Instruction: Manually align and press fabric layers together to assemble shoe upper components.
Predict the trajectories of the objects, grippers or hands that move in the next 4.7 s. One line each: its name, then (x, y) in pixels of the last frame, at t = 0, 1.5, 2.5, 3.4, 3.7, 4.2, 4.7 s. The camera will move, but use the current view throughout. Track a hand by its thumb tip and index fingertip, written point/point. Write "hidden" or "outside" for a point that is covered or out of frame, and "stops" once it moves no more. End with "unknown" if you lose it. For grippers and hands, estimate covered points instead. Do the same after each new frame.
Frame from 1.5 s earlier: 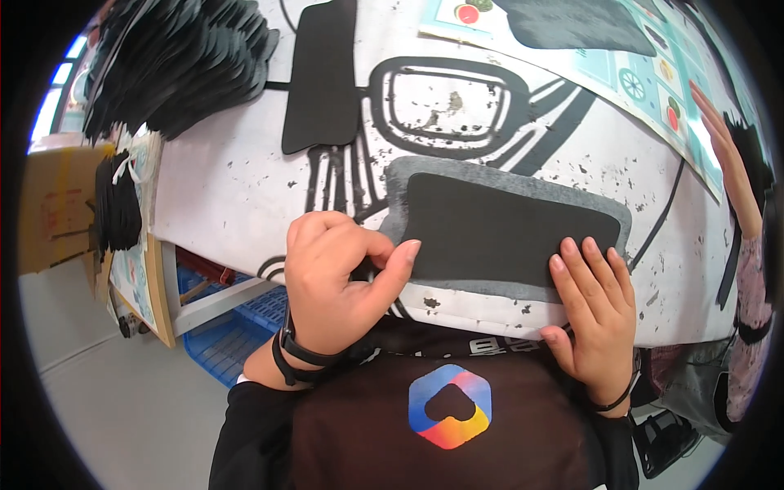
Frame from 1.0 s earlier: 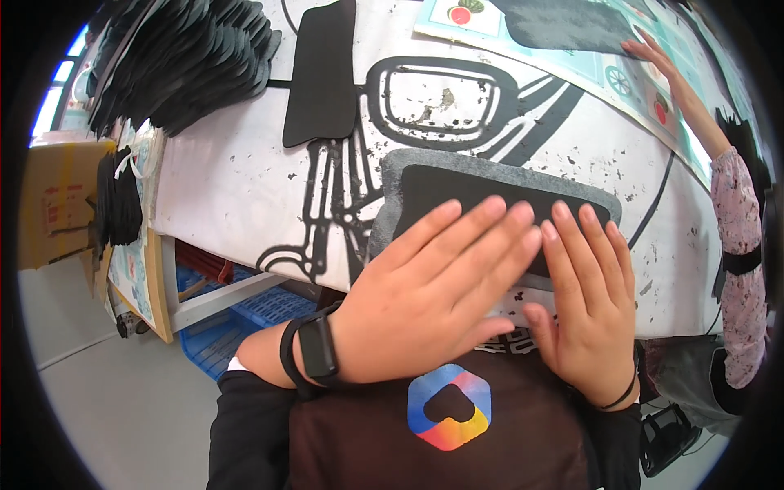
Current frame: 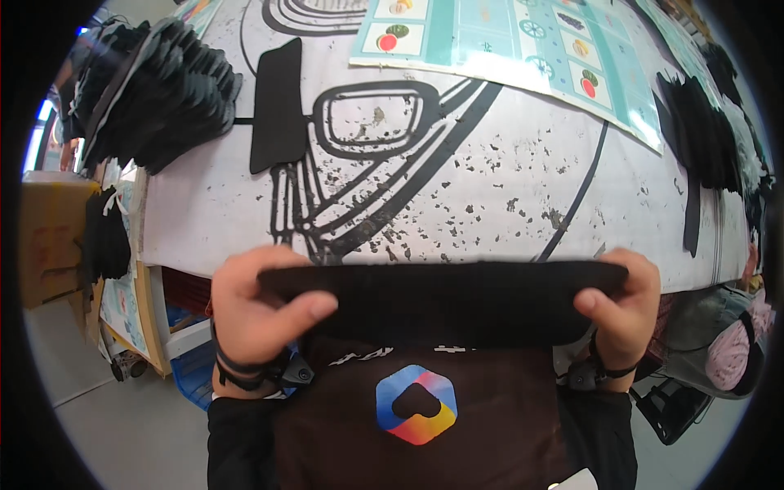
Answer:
black and gray layered fabric piece: (443, 303) (128, 105) (94, 103) stops
left hand: (330, 299)/(316, 280) (79, 170)/(86, 140) (390, 68)/(403, 35) (420, 106)/(430, 77) (411, 99)/(414, 69) (432, 108)/(424, 75) (433, 109)/(424, 76)
right hand: (573, 294)/(585, 280) (516, 235)/(515, 220) outside (539, 14)/(520, 2) (553, 6)/outside (573, 22)/(581, 29) (575, 26)/(586, 31)

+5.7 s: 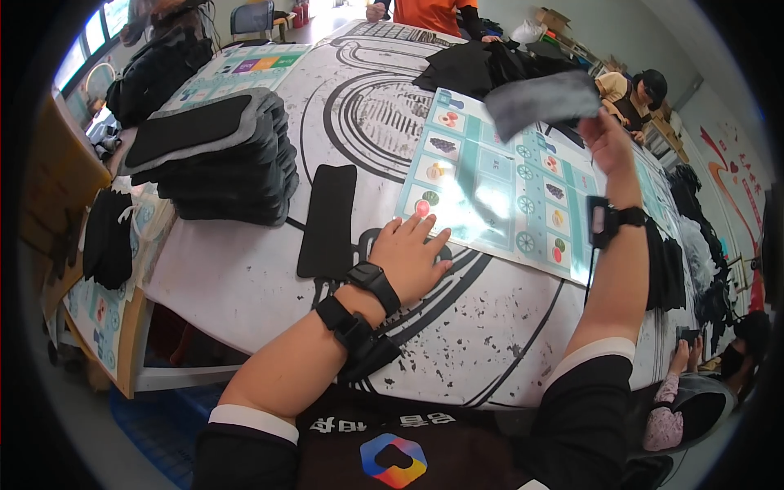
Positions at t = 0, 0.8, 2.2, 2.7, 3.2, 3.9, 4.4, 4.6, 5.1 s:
gray glue-coated fabric piece: (543, 100) (597, 289) (442, 346) stops
black fabric strip: (328, 220) (328, 220) (328, 220) (328, 220) (326, 226) (285, 267) (441, 444) (439, 474) (433, 359)
left hand: (446, 263)/(444, 231) (504, 334)/(483, 256) (359, 349)/(364, 341) (359, 341)/(364, 332) (315, 293)/(325, 252) (197, 349)/(189, 289) (363, 450)/(367, 439) (352, 437)/(364, 442) (354, 364)/(332, 318)
right hand: (602, 110)/(594, 107) (658, 286)/(643, 260) (506, 373)/(509, 364) (511, 364)/(517, 359) (534, 368)/(534, 357) (524, 374)/(529, 365) (495, 414)/(536, 340) (489, 424)/(495, 413) outside/(629, 480)

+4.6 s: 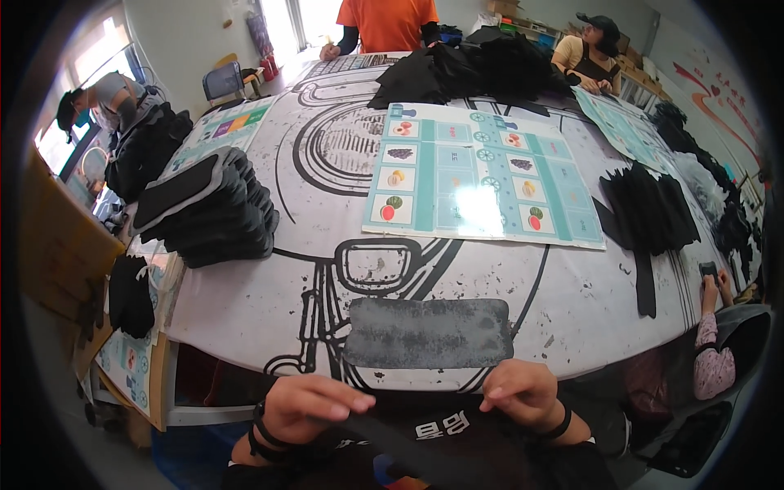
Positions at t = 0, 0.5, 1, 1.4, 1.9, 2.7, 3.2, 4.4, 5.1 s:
black fabric strip: (423, 451) (409, 338) (417, 328) (428, 351) (402, 337) (371, 228) (417, 329) (422, 339) (427, 331)
left hand: (339, 419)/(344, 420) (333, 349)/(311, 312) (354, 351)/(340, 316) (365, 365)/(366, 342) (345, 364)/(346, 353) (322, 301)/(322, 303) (334, 352)/(333, 316) (343, 361)/(335, 366) (348, 353)/(337, 359)
right hand: (491, 402)/(490, 387) (578, 487)/(634, 439) (517, 356)/(573, 309) (514, 377)/(512, 324) (543, 362)/(564, 333) (431, 433)/(405, 431) (527, 353)/(535, 309) (504, 358)/(514, 358) (503, 349)/(507, 352)

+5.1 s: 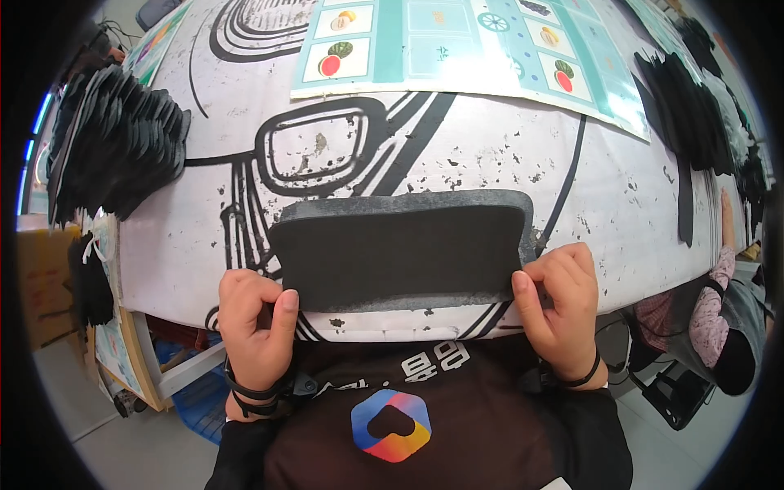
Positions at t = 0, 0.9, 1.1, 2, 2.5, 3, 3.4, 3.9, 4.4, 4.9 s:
left hand: (292, 295)/(279, 305) (302, 288)/(295, 300) (307, 283)/(300, 298) (311, 285)/(291, 294) (374, 293)/(351, 215) unknown
right hand: (520, 276)/(525, 283) (530, 271)/(536, 276) (532, 271)/(539, 277) (527, 274)/(553, 265) (434, 290)/(448, 208) outside/(631, 484) unknown

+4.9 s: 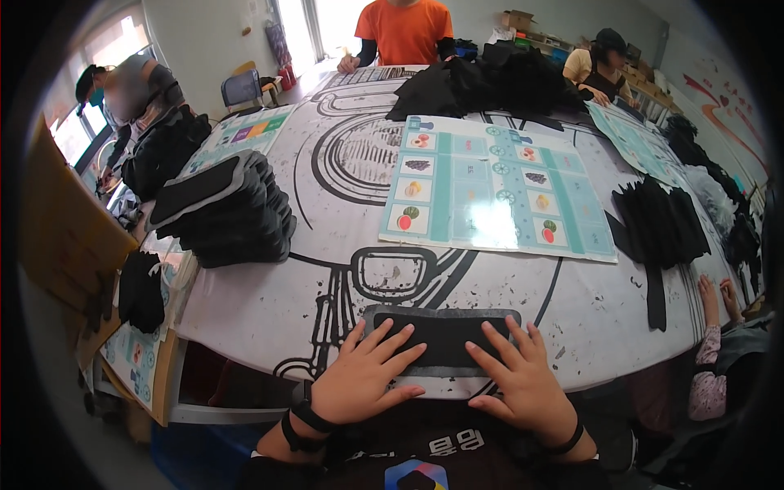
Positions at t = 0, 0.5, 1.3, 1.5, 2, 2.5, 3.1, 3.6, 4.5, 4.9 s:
left hand: (417, 393)/(420, 347) (388, 396)/(384, 309) outside outside outside outside (379, 487)/(398, 452) outside/(359, 488) (376, 434)/(379, 418) (333, 360)/(337, 352)
right hand: (468, 403)/(475, 349) outside/(531, 458) (552, 452)/(524, 421) outside outside outside (487, 448)/(465, 449) (528, 475)/(511, 484) (599, 487)/(586, 486) (542, 360)/(540, 351)

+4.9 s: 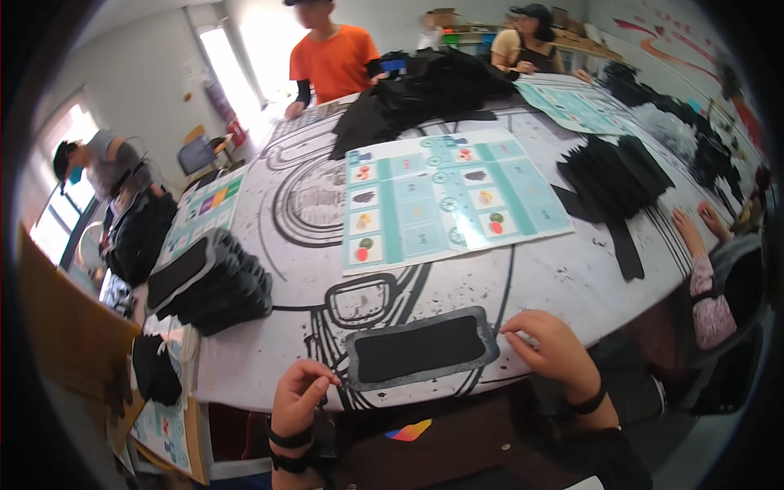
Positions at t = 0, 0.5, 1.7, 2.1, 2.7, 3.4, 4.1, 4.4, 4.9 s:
left hand: (327, 383)/(329, 376) (328, 378)/(327, 375) (336, 404)/(316, 405) outside outside (406, 461)/(430, 459) (378, 459)/(376, 459) (381, 455)/(379, 456) (382, 457)/(384, 453)
right hand: (512, 341)/(509, 334) (495, 341)/(496, 322) (696, 419)/(684, 438) (466, 430)/(440, 400) (537, 474)/(514, 470) (491, 361)/(475, 352) (529, 431)/(529, 422) (523, 419)/(521, 413) (521, 426)/(516, 420)

